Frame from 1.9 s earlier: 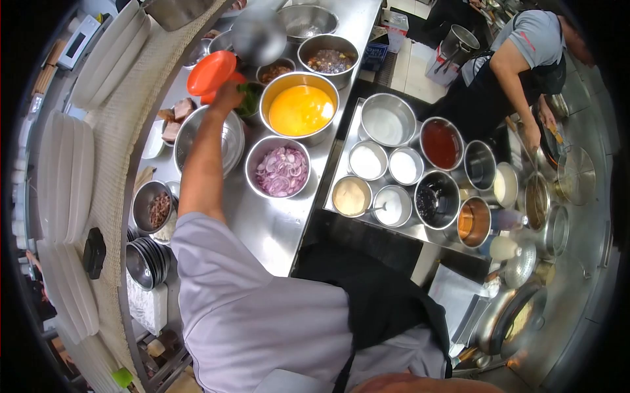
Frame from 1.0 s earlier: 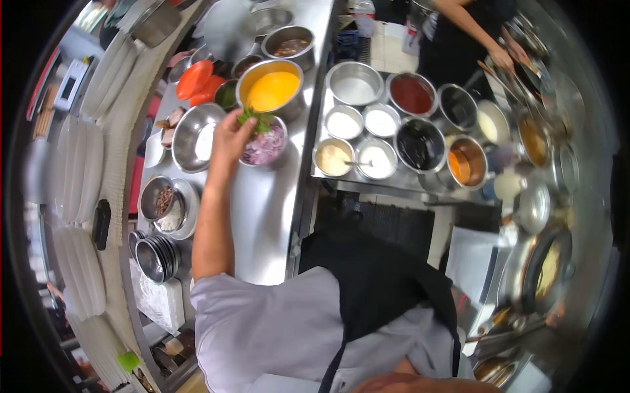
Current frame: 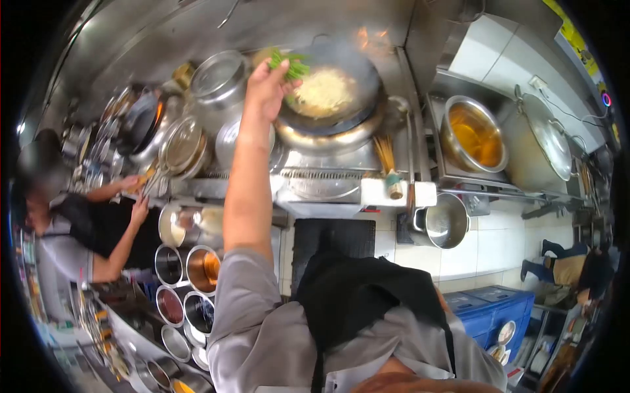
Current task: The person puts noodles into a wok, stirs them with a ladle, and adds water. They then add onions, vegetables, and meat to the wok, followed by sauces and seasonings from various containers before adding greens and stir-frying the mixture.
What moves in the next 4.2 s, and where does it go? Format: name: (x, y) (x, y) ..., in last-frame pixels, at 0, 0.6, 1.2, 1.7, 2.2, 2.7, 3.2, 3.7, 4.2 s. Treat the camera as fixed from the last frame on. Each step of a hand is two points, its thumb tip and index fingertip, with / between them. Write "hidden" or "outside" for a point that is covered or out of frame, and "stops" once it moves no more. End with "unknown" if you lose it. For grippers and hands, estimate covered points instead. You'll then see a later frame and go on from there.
bunch of chopped greens: (289, 66) (321, 79) (319, 89) (319, 89) (319, 89) (319, 89) (319, 89) (319, 89) hidden
long metal ladle: (409, 142) (409, 142) (409, 142) (409, 142) (419, 98) (352, 94) (333, 87) (342, 100) (350, 99)
white folded cloth: (273, 187) (273, 187) (273, 187) (273, 187) (266, 175) (310, 133) (307, 127) (313, 135) (315, 155)
left hand: (289, 66)/(289, 61) (321, 50)/(319, 52) (319, 49)/(313, 45) (277, 155)/(266, 142) (272, 180)/(263, 168) (300, 119)/(314, 125) (316, 119)/(316, 121) (319, 124)/(323, 125) (321, 148)/(324, 150)
right hand: (415, 283)/(416, 281) (406, 253)/(409, 249) (422, 190)/(424, 182) (409, 191)/(415, 183) (419, 155)/(423, 148) (360, 118)/(361, 119) (348, 111)/(350, 106) (383, 130)/(381, 120) (389, 134)/(386, 122)

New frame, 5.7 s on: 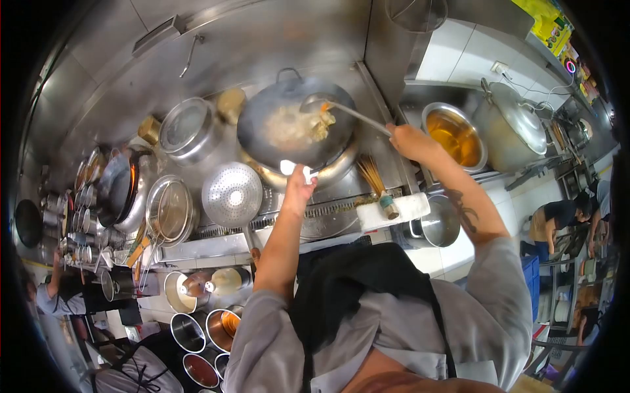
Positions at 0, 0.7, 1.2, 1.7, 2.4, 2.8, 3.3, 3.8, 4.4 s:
long metal ladle: (354, 114) (331, 140) (337, 147) (332, 144) (340, 146) (337, 147) (352, 123) (304, 125) (335, 156)
black wok with noodles: (296, 125) (297, 128) (301, 135) (301, 129) (298, 131) (301, 133) (298, 126) (295, 125) (300, 138)
left hand: (303, 164)/(304, 163) (305, 165)/(306, 165) (314, 174)/(316, 173) (308, 173)/(311, 174) (307, 168)/(308, 168) (308, 170)/(309, 169) (302, 165)/(303, 164) (304, 161)/(303, 163) (309, 170)/(311, 170)
right hand: (393, 139)/(392, 134) (378, 162)/(372, 150) (390, 167)/(383, 155) (382, 163)/(379, 155) (395, 165)/(387, 151) (390, 163)/(385, 157) (402, 143)/(398, 135) (331, 149)/(327, 138) (399, 175)/(388, 160)

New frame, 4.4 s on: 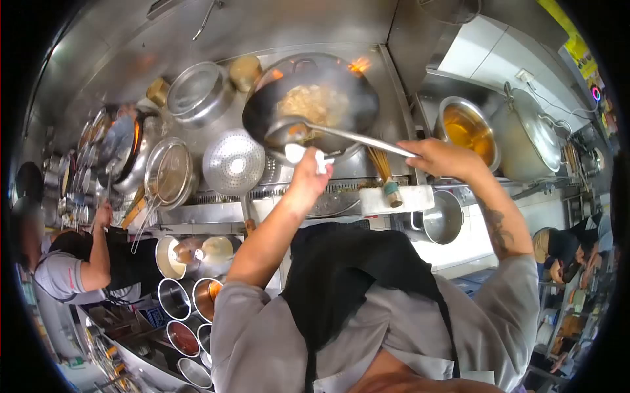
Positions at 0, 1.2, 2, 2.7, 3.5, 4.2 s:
long metal ladle: (345, 134) (349, 135) (366, 98) (319, 89) (341, 115) (349, 125)
white folded cloth: (306, 156) (304, 157) (298, 147) (300, 143) (311, 157) (308, 164)
black wok with noodles: (310, 111) (313, 106) (310, 99) (306, 97) (311, 112) (315, 107)
left hand: (315, 145)/(317, 145) (308, 142)/(312, 141) (306, 140)/(308, 141) (308, 137)/(308, 137) (318, 144)/(319, 144) (316, 158)/(319, 159)
right hand: (409, 163)/(399, 145) (408, 162)/(398, 149) (415, 129)/(415, 121) (335, 112)/(335, 111) (395, 147)/(389, 132) (398, 151)/(396, 144)

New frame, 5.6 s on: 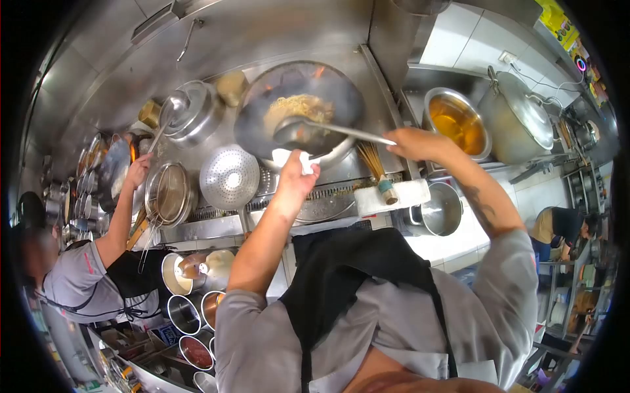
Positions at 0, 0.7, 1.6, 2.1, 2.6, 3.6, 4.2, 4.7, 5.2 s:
long metal ladle: (337, 129) (351, 94) (313, 120) (333, 138) (339, 124) (334, 137) (334, 109) (348, 86) (321, 128)
white folded cloth: (292, 160) (290, 152) (290, 151) (300, 166) (297, 163) (292, 165) (302, 197) (291, 152) (291, 150)
black wok with noodles: (298, 116) (294, 108) (291, 107) (298, 121) (302, 112) (296, 112) (300, 127) (291, 105) (290, 105)
left hand: (302, 153)/(305, 154) (296, 146)/(297, 146) (297, 145)/(297, 145) (305, 151)/(308, 151) (304, 158)/(307, 156) (297, 153)/(301, 152) (310, 185)/(312, 185) (298, 145)/(298, 145) (300, 145)/(299, 145)
right hand: (391, 151)/(387, 142) (396, 129)/(395, 117) (357, 139)/(354, 129) (396, 156)/(388, 144) (383, 147)/(379, 137) (390, 158)/(385, 149) (385, 136)/(384, 129) (366, 113)/(371, 111) (365, 153)/(361, 141)

